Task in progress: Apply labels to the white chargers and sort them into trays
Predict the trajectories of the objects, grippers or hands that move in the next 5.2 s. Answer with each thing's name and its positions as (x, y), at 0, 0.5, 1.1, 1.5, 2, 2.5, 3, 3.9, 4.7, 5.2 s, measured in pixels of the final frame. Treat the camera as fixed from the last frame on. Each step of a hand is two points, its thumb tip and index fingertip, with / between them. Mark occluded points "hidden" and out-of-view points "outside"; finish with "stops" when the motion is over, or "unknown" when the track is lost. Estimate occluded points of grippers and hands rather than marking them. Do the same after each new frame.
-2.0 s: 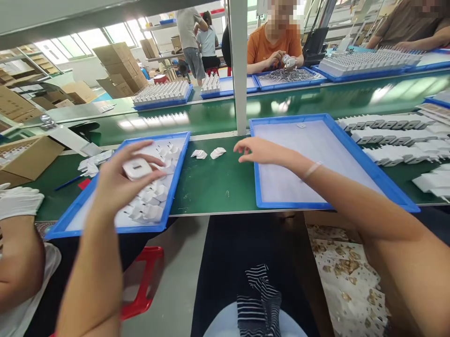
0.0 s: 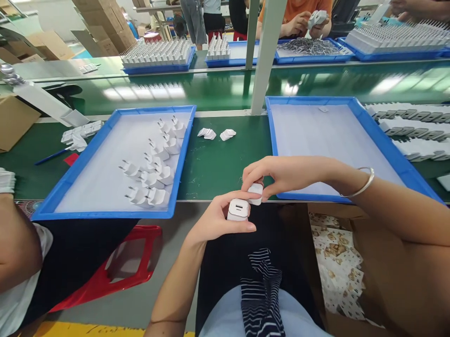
white charger: (238, 211) (236, 205) (240, 199) (241, 207) (237, 202) (244, 210) (246, 213) (248, 214) (248, 213) (241, 212)
small stack of white labels: (255, 193) (245, 183) (237, 179) (242, 183) (235, 181) (242, 185) (243, 187) (244, 189) (244, 189) (238, 189)
white square label: hidden hidden hidden hidden (254, 186) (248, 208) (248, 211) (248, 212) (249, 211) (242, 211)
left hand: (257, 230)/(260, 200) (259, 216)/(254, 191) (263, 212)/(256, 194) (264, 223)/(258, 201) (262, 211)/(253, 191) (271, 223)/(263, 198) (272, 225)/(264, 198) (273, 227)/(265, 196) (275, 224)/(265, 196) (268, 229)/(260, 195)
right hand: (258, 200)/(246, 201) (247, 181)/(249, 186) (237, 180)/(242, 183) (240, 183)/(243, 183) (250, 181)/(259, 182) (245, 203)/(249, 205) (243, 207)/(245, 207) (240, 211)/(252, 207) (242, 209)/(253, 206) (256, 186)/(264, 187)

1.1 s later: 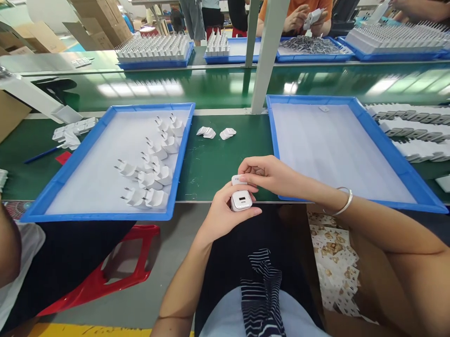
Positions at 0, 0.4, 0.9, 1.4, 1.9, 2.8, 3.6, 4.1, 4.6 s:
white charger: (241, 200) (243, 208) (239, 204) (246, 212) (247, 215) (250, 216) (250, 215) (243, 214) (245, 217)
small stack of white labels: (239, 180) (244, 184) (237, 182) (244, 186) (245, 188) (246, 190) stops
white square label: hidden hidden (257, 188) (252, 211) (251, 214) (251, 215) (252, 213) (244, 213) (245, 216)
left hand: (265, 214)/(258, 195) (267, 226)/(261, 202) (264, 213)/(255, 192) (274, 226)/(266, 199) (275, 228)/(267, 200) (276, 229)/(267, 198) (278, 227)/(268, 198) (271, 232)/(263, 197) (264, 221)/(263, 211)
right hand: (239, 181)/(243, 184) (242, 184)/(244, 184) (254, 183)/(262, 184) (248, 206)/(252, 207) (246, 209)/(248, 209) (243, 214)/(255, 209) (245, 211)/(256, 208) (260, 188)/(267, 189) (280, 192)/(287, 196)

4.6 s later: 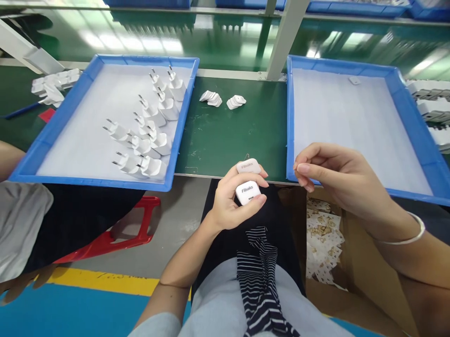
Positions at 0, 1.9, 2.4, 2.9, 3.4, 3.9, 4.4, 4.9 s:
white charger: (247, 194) hidden hidden hidden hidden (118, 128) stops
white charger: hidden hidden hidden outside (297, 191) (261, 193) (269, 213) (259, 198)
white charger: hidden hidden hidden outside (332, 199) (288, 190) (294, 211) (283, 193)
small stack of white labels: (248, 167) hidden hidden (244, 156) (296, 152) (279, 167) (278, 178) (269, 174)
right hand: (293, 169)/(299, 174) (447, 152)/(434, 153) (449, 161)/outside outside (362, 221)/(288, 186) (315, 186)/(274, 179) (285, 180)/(288, 182) (317, 162)/(317, 165)

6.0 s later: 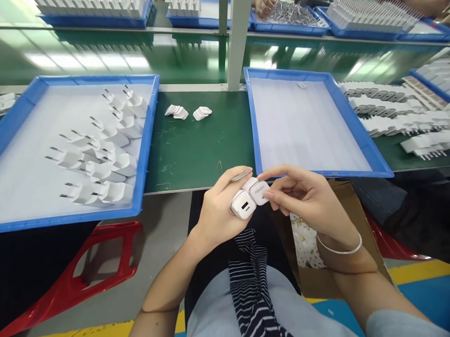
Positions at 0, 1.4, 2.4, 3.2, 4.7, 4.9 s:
white charger: (243, 205) (244, 203) (242, 218) (239, 202) (246, 206) (246, 207)
white charger: (257, 192) (257, 190) (263, 213) (253, 192) stops
small stack of white labels: (240, 175) (241, 175) (244, 187) (239, 177) stops
white square label: (260, 192) (260, 189) (264, 213) hidden hidden hidden
white square label: hidden hidden hidden (257, 201) (247, 205) (247, 206)
left hand: (251, 198)/(256, 177) (255, 199)/(258, 179) (261, 220)/(268, 206) (255, 205)/(257, 188) (249, 203)/(255, 184) (248, 203)/(255, 184)
right hand: (262, 194)/(259, 182) (258, 195)/(276, 185) (244, 187)/(253, 186) (252, 196)/(261, 198) (241, 205)/(262, 188) (242, 204)/(262, 187)

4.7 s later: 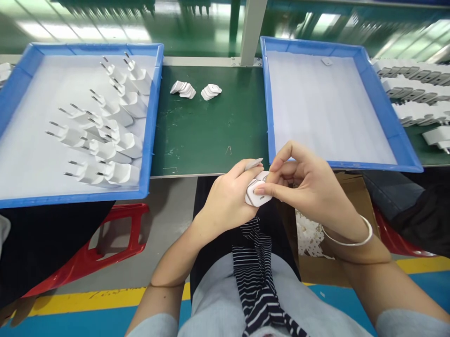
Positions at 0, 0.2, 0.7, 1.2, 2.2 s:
white charger: (264, 178) (263, 178) (265, 180) (271, 187) (280, 187)
white square label: hidden hidden hidden (272, 187) (281, 187)
left hand: (258, 191)/(266, 172) (257, 191)/(266, 171) (259, 191)/(266, 172) (271, 197)/(276, 175) (282, 198)/(283, 176)
right hand: (253, 193)/(276, 175) (253, 192)/(277, 174) (251, 192)/(274, 176) (274, 185)/(280, 163) (275, 187)/(267, 171)

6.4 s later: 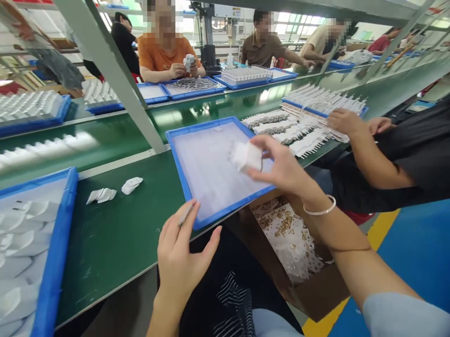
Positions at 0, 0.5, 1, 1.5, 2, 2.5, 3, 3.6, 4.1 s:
white charger: (245, 159) (197, 248) (92, 313) (135, 294) (157, 293) (154, 296) (156, 292) (157, 299) (159, 304)
white charger: (251, 153) (203, 228) (119, 275) (153, 263) (169, 266) (172, 265) (167, 262) (169, 266) (171, 270)
small stack of white labels: (186, 215) (142, 243) (90, 276) (127, 262) (141, 265) (146, 260) (136, 265) (138, 269) (142, 272)
white square label: (219, 128) (219, 128) (207, 148) (191, 177) (179, 227) (174, 236) (188, 241) (181, 258) (183, 262)
left hand: (213, 228)/(203, 206) (204, 237)/(196, 217) (137, 272)/(124, 258) (167, 271)/(151, 252) (181, 270)/(164, 255) (185, 274)/(169, 255) (178, 267)/(158, 253) (174, 272)/(158, 258) (177, 274)/(161, 262)
right hand: (247, 169)/(250, 144) (197, 250)/(193, 227) unknown

